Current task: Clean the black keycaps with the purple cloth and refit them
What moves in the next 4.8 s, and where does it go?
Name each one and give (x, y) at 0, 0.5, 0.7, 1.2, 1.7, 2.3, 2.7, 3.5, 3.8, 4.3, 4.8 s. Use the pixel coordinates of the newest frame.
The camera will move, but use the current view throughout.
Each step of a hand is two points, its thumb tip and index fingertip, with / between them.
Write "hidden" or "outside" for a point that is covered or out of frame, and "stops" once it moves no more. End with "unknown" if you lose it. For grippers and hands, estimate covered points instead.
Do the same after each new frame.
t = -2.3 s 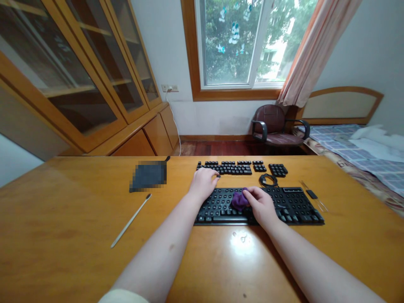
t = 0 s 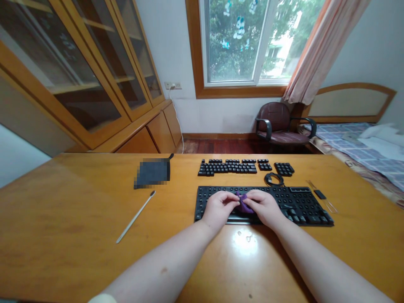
left hand: (238, 203)/(238, 201) (238, 203)/(240, 200) (240, 206)/(240, 200) (237, 203)/(240, 198) (235, 199)/(238, 196) (234, 201)/(241, 195) (237, 203)/(239, 193) (236, 201)/(235, 193) stops
right hand: (243, 200)/(241, 204) (243, 200)/(241, 205) (243, 199)/(243, 205) (243, 199)/(241, 201) (242, 200)/(239, 199) (240, 200)/(238, 201) (242, 197)/(240, 194) (240, 204)/(237, 196) (241, 204)/(240, 202) (241, 205)/(239, 201) (243, 198)/(240, 198)

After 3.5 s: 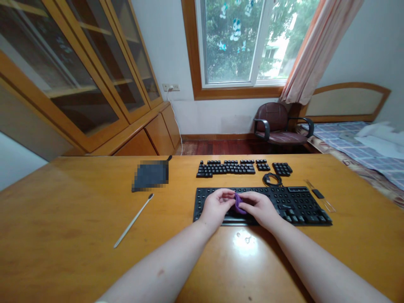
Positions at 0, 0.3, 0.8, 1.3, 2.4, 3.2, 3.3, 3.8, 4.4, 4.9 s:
black keycap: (234, 197) (236, 199) (236, 199) (235, 199) (236, 205) (236, 201) (235, 200) (235, 201) (214, 188) (223, 211)
left hand: (235, 201)/(234, 194) (236, 203)/(235, 196) (236, 203)/(236, 197) (236, 204)/(234, 196) (233, 208)/(239, 201) (233, 203)/(238, 198) (233, 202)/(238, 199) (235, 205)/(237, 199) (215, 192)/(215, 188) (219, 214)/(225, 211)
right hand: (239, 205)/(235, 197) (240, 205)/(239, 203) (239, 205)/(238, 202) (242, 199)/(239, 198) (239, 202)/(240, 208) (241, 199)/(237, 201) (240, 200)/(237, 201) (239, 201)/(239, 206) (240, 199)/(239, 202) (240, 199)/(238, 201)

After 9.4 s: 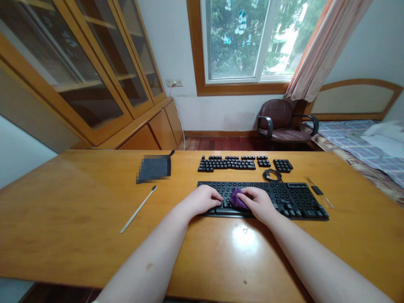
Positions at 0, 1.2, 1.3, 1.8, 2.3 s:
left hand: (220, 203)/(224, 201) (225, 204)/(230, 192) (224, 204)/(229, 188) unknown

